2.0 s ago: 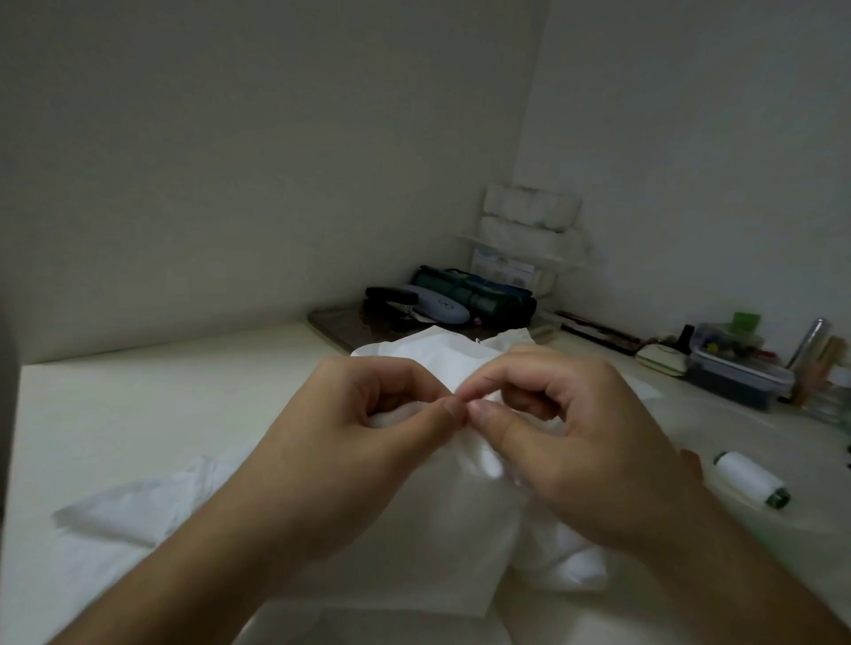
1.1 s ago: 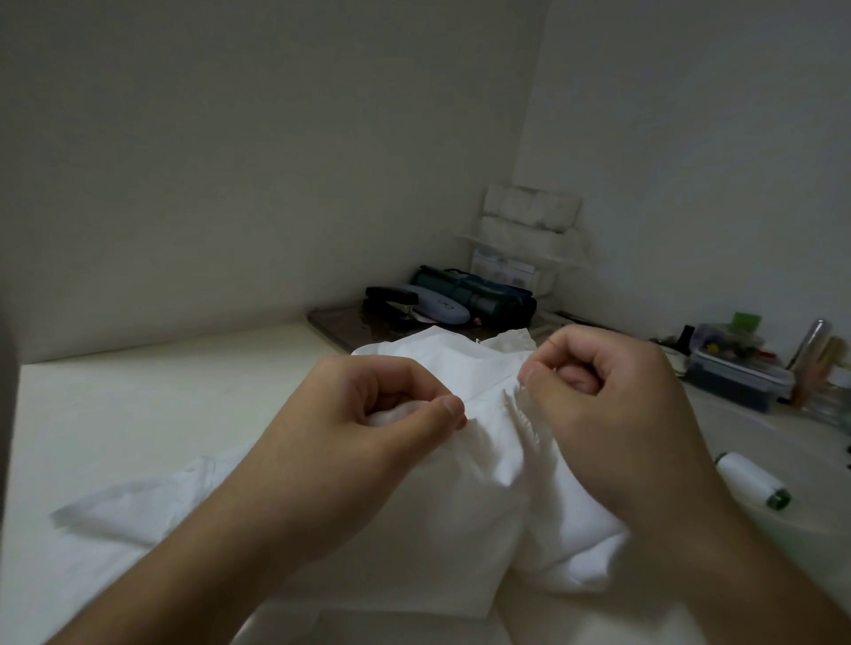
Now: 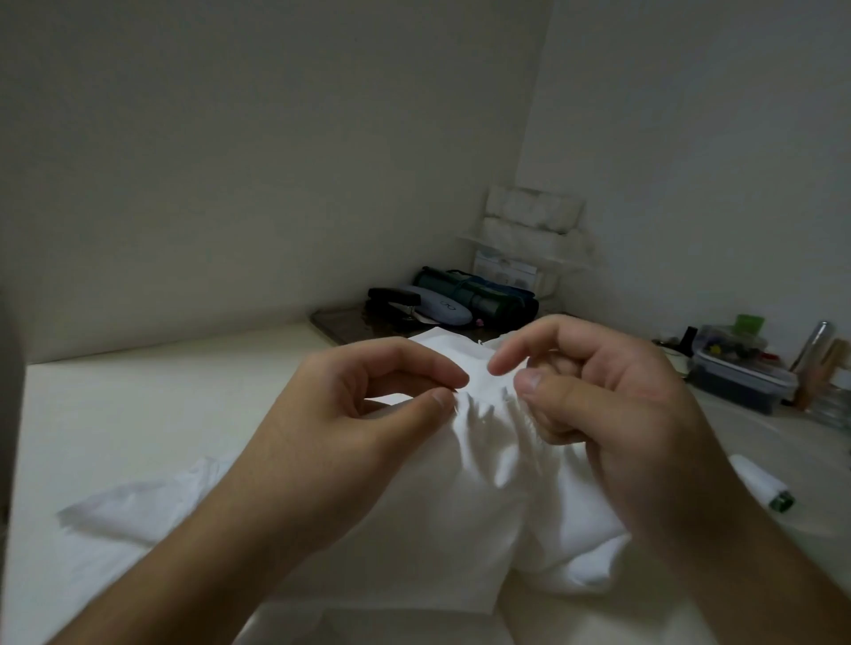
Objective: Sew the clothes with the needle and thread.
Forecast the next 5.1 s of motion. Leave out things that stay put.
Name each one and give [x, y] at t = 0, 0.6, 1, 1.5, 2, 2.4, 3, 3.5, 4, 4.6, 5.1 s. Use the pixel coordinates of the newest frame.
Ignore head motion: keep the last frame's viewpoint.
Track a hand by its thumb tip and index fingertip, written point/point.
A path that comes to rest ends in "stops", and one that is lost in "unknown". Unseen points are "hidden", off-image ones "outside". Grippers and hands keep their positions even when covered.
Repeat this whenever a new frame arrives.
sewing needle with white thread: hidden hidden hidden [512, 379] [496, 390] [528, 391] [491, 398] [494, 402] [488, 404] [492, 409] [491, 419]
left hand: [445, 392]/[463, 379] [466, 381]/[452, 374] [452, 366]/[439, 381] [442, 378]/[450, 381] [447, 385]/[464, 386] [444, 382]/[461, 386] [452, 386]/[468, 393] [456, 392]/[470, 404] [459, 394]/[460, 408] [461, 395]/[461, 415] [472, 406]/[470, 431]
right hand: [525, 389]/[497, 387] [510, 361]/[517, 396] [548, 340]/[505, 359] [514, 390]/[531, 409] [500, 403]/[524, 428] [552, 404]/[557, 424] [500, 400]/[518, 428] [504, 400]/[523, 430] [496, 406]/[518, 430] [503, 416]/[516, 432] [500, 428]/[509, 437]

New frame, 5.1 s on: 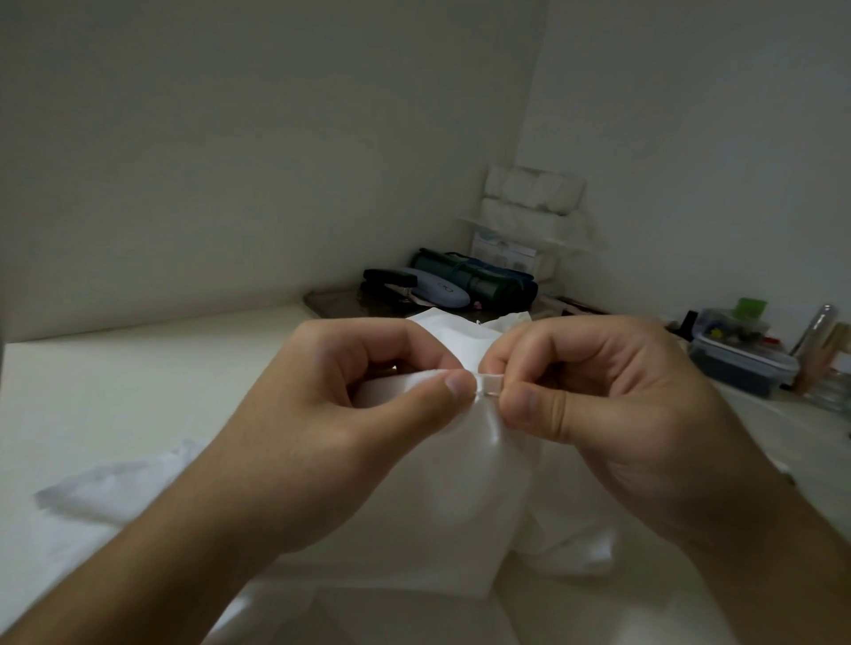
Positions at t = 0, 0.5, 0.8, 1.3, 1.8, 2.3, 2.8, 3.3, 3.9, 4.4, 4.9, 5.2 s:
white cloth garment: [439, 484] [441, 484] [439, 478] [440, 464] [440, 481] stops
sewing needle with white thread: [492, 394] [488, 398] [484, 385] [470, 357] [437, 380] [459, 382] [615, 255] [478, 389] hidden hidden [545, 334] [582, 306]
left hand: [472, 380]/[469, 407] [482, 381]/[478, 406] [475, 373]/[477, 393] [437, 348]/[442, 379] [470, 378]/[475, 409] [470, 392]/[470, 409] [453, 379]/[452, 412] [460, 374]/[468, 362] [475, 376]/[470, 395] [472, 374]/[464, 396] [458, 376]/[460, 396] [465, 373]/[459, 395]
right hand: [501, 403]/[511, 413] [488, 411]/[508, 421] [477, 398]/[499, 407] [495, 377]/[484, 387] [468, 398]/[482, 361] [469, 398]/[464, 384] [584, 296]/[578, 293] [481, 388]/[482, 391] [470, 391]/[462, 380] [494, 366]/[481, 340] [540, 325]/[545, 359] [595, 311]/[582, 333]

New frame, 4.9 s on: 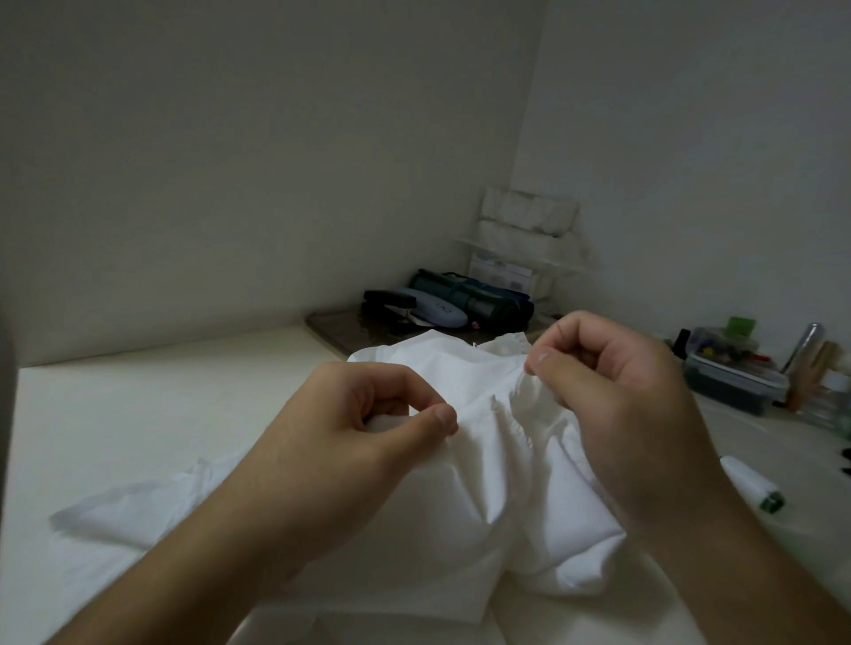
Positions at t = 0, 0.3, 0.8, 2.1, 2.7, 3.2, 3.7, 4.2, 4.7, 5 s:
sewing needle with white thread: [535, 362] [569, 336] [585, 324] [546, 344] [531, 349] [501, 388] [537, 406] [495, 397] [503, 404] [502, 406]
left hand: [453, 402]/[455, 422] [459, 400]/[454, 420] [436, 392]/[446, 388] [433, 366]/[424, 389] [432, 381]/[436, 401] [435, 382]/[444, 397] [438, 383]/[439, 411] [439, 379]/[440, 407] [440, 382]/[448, 416] [442, 384]/[449, 416]
right hand: [530, 353]/[535, 385] [581, 340]/[569, 361] [551, 348]/[530, 355] [502, 371]/[520, 407] [545, 354]/[544, 368] [488, 398]/[502, 413] [483, 404]/[491, 419] [499, 400]/[512, 424] [482, 403]/[497, 426] [484, 406]/[501, 428]

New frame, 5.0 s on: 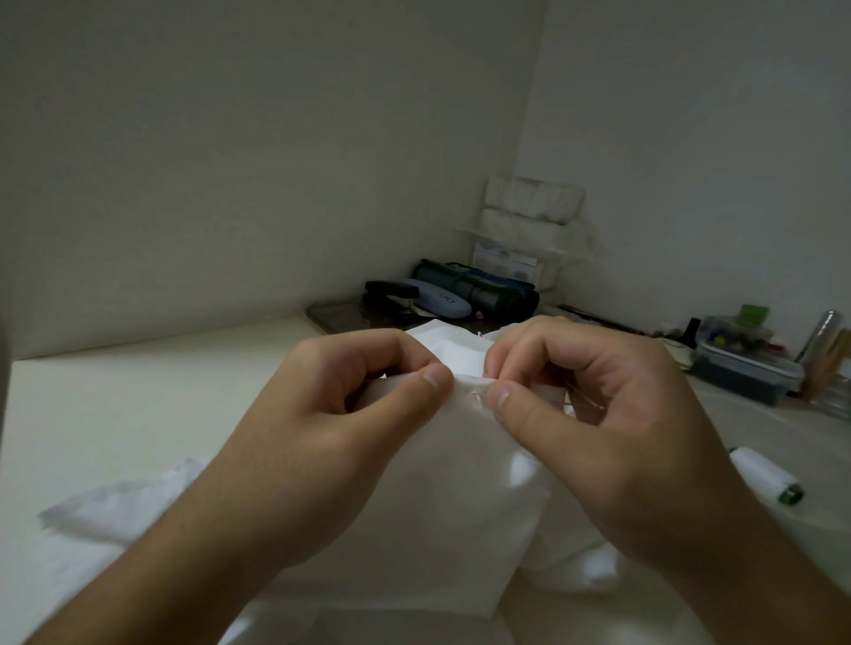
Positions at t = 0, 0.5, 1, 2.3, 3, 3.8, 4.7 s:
white cloth garment: [439, 489] [439, 491] [440, 491] [437, 501] [441, 494] [440, 489] [442, 513]
sewing needle with white thread: [512, 395] [512, 397] [483, 388] [474, 405] [466, 382] [463, 374] [447, 409]
left hand: [447, 372]/[454, 405] [450, 377]/[456, 404] [446, 368]/[449, 399] [466, 396]/[465, 419] [440, 376]/[440, 401] [432, 360]/[438, 385] [488, 415]/[474, 439]
right hand: [491, 395]/[511, 418] [490, 395]/[510, 419] [488, 391]/[504, 409] [471, 408]/[489, 431] [474, 391]/[473, 401] [483, 386]/[480, 390] [455, 412]/[450, 414]

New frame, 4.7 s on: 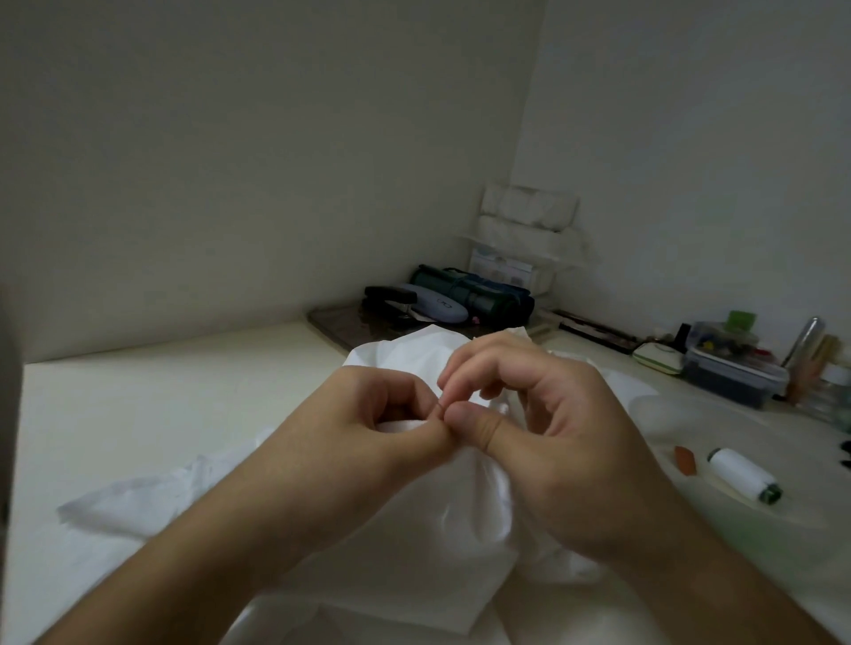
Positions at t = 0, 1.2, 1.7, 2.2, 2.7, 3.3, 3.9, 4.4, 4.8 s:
white cloth garment: [436, 508] [432, 501] [434, 499] [432, 501] [434, 502] [432, 491] [431, 488] stops
sewing needle with white thread: [441, 411] [462, 412] [575, 313] [542, 344] hidden hidden hidden [535, 316] [466, 377]
left hand: [479, 417]/[467, 440] [404, 402]/[453, 423] [446, 397]/[451, 426] [452, 393]/[452, 422] [448, 395]/[453, 421] [413, 378]/[437, 371] [433, 381]/[437, 382] [433, 365]/[428, 373] [442, 374]/[444, 381]
right hand: [449, 414]/[444, 415] [464, 407]/[473, 415] [537, 346]/[536, 340] [503, 369]/[510, 391] [472, 395]/[479, 408] [526, 385]/[510, 380] [489, 371]/[495, 398] [541, 331]/[497, 312] [489, 385]/[467, 398]

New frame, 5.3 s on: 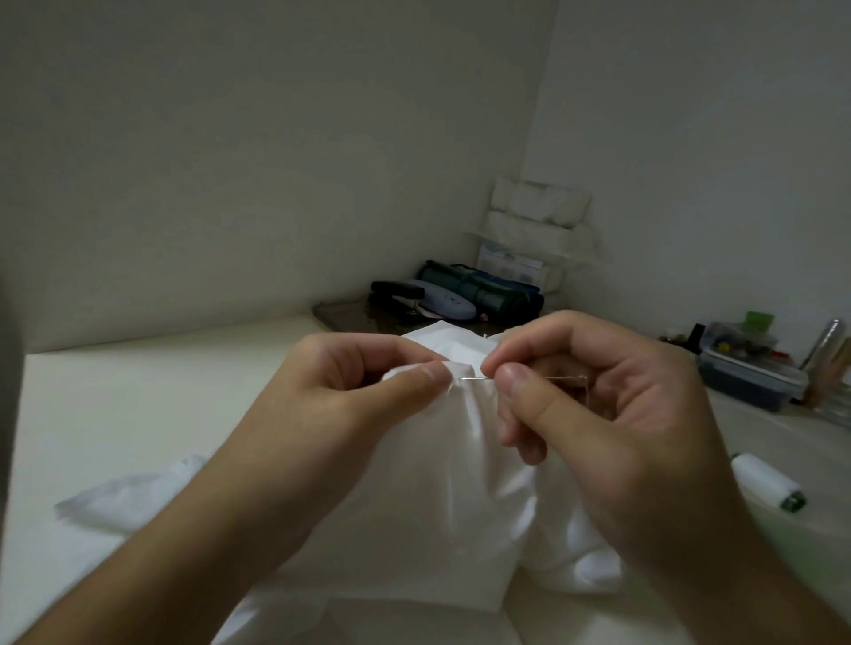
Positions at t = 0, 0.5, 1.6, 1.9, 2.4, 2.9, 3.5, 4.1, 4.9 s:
sewing needle with white thread: [489, 379] [479, 380] [481, 388] [482, 393] [483, 398] [472, 400] [478, 391] [480, 397] [473, 384]
left hand: [440, 370]/[459, 379] [462, 382]/[471, 376] [470, 397]/[464, 401] [447, 383]/[462, 405] [453, 382]/[453, 403] [459, 389]/[461, 405] [451, 379]/[447, 391] [459, 385]/[461, 404] [457, 379]/[465, 395]
right hand: [500, 369]/[492, 377] [500, 386]/[488, 408] [500, 389]/[505, 424] [494, 391]/[504, 428] [491, 396]/[502, 428] [478, 397]/[492, 427] [483, 392]/[500, 422] [492, 400]/[502, 425] [480, 384]/[480, 400]

